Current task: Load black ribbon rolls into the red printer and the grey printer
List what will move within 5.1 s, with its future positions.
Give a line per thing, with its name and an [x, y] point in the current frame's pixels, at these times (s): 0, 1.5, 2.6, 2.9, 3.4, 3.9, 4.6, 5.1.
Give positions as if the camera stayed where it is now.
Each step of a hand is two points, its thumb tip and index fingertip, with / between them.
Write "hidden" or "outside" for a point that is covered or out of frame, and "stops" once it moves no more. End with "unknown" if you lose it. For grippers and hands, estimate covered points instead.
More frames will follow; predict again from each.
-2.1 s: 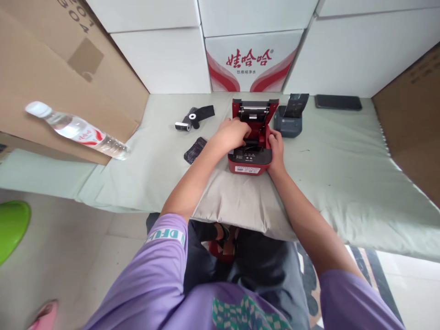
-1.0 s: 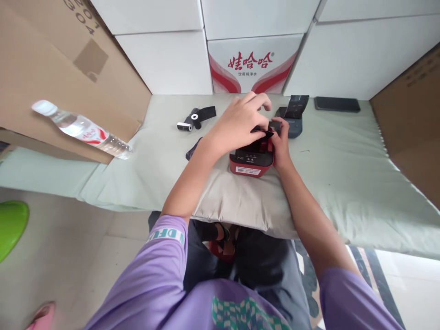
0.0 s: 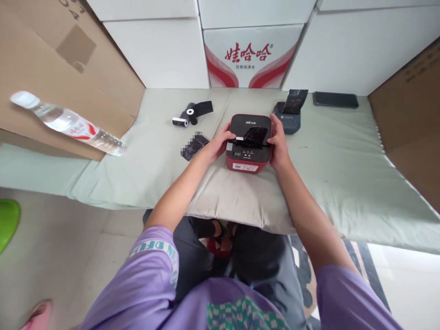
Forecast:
red printer: [248, 145] [247, 104] stops
grey printer: [288, 118] [288, 118] [242, 150] [241, 153] stops
left hand: [238, 134]/[241, 121] [225, 101]/[225, 93] [228, 132]/[236, 126] [231, 137]/[238, 132] [231, 137]/[238, 132] [227, 144]/[232, 137] stops
right hand: [264, 129]/[266, 114] [250, 110]/[266, 89] [227, 164]/[258, 132] [223, 165]/[254, 138] [235, 171]/[250, 132] [234, 176]/[250, 130] [234, 177]/[251, 130] [235, 178]/[253, 127]

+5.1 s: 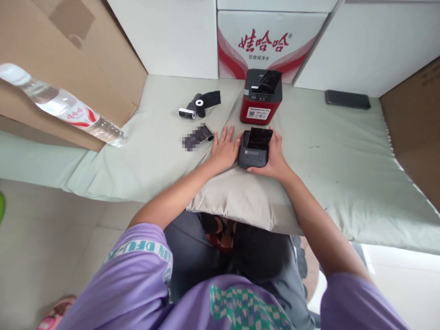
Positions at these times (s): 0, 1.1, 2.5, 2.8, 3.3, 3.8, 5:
black ribbon roll with print marks: hidden hidden [259, 133] [261, 134] [224, 78] [162, 85] [171, 107]
left hand: [238, 141]/[241, 132] [238, 141]/[242, 134] [245, 139]/[243, 143] [242, 141]/[247, 142] [203, 65]/[213, 71] [169, 91]/[159, 89] [209, 108]/[201, 95]

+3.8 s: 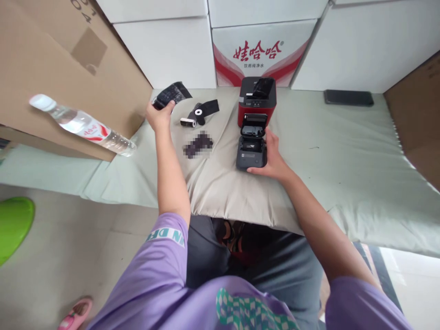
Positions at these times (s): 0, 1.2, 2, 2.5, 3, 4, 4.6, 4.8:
black ribbon roll with print marks: [164, 99] [170, 118] stops
black ribbon roll: [199, 115] [200, 114] [255, 134] [255, 140] [256, 142] [257, 143] stops
left hand: [171, 103]/[162, 102] [207, 117]/[200, 106] [252, 141]/[266, 128] [254, 142]/[262, 139] [254, 141]/[258, 141] [251, 147]/[257, 144] [254, 151]/[250, 150] [252, 145]/[251, 150]
right hand: [246, 173]/[265, 126] [246, 174]/[262, 127] [260, 158]/[260, 131] [258, 148]/[265, 144] [260, 147]/[265, 142] [260, 145]/[267, 140] [263, 143]/[275, 122] [259, 146]/[269, 119]

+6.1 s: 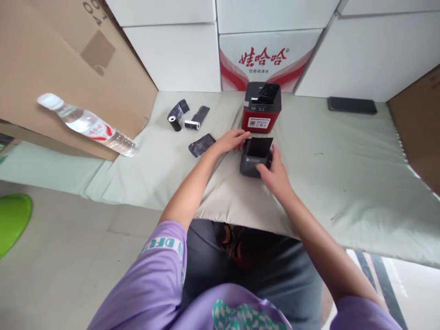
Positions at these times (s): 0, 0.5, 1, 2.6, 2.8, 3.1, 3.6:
red printer: [262, 107] [262, 107] [262, 107] [265, 126] [263, 139] stops
grey printer: [256, 159] [262, 153] [299, 124] stops
left hand: [251, 132]/[245, 142] [249, 130]/[247, 140] [249, 130]/[247, 140] [246, 123]/[248, 109] [245, 136]/[246, 123] [240, 138]/[246, 122] [241, 140]/[243, 118]
right hand: [254, 159]/[268, 140] [249, 163]/[287, 134] unknown

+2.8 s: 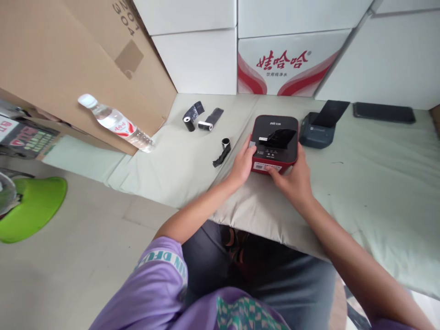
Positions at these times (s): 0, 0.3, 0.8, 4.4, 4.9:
black ribbon roll with print marks: [189, 121] [189, 121] [189, 121] [188, 119] [176, 102]
left hand: [257, 141]/[259, 127] [252, 142]/[259, 126] [252, 144]/[256, 122] [196, 120]/[183, 117] [180, 103]/[173, 95]

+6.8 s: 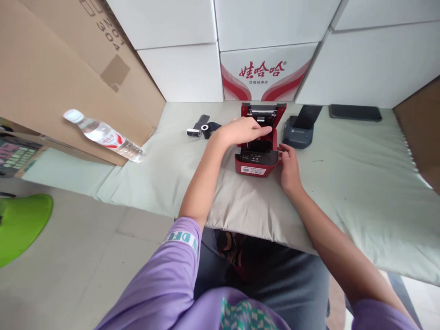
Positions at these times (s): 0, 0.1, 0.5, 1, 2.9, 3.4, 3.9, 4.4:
red printer: [257, 149] [257, 150] [257, 149] [258, 152] [258, 151] [257, 148] [260, 111] [258, 113]
left hand: [266, 136]/[258, 146] [266, 143]/[257, 148] [254, 143]/[255, 149] [254, 144]/[254, 150] [248, 145]/[249, 134] [245, 143]/[251, 139] [248, 104]/[249, 97] unknown
right hand: [284, 151]/[277, 147] [287, 146]/[283, 142] [289, 111]/[278, 116] [288, 116]/[280, 126] [269, 137]/[270, 126] [252, 167]/[266, 136] [253, 125]/[266, 103] [265, 115]/[280, 92]

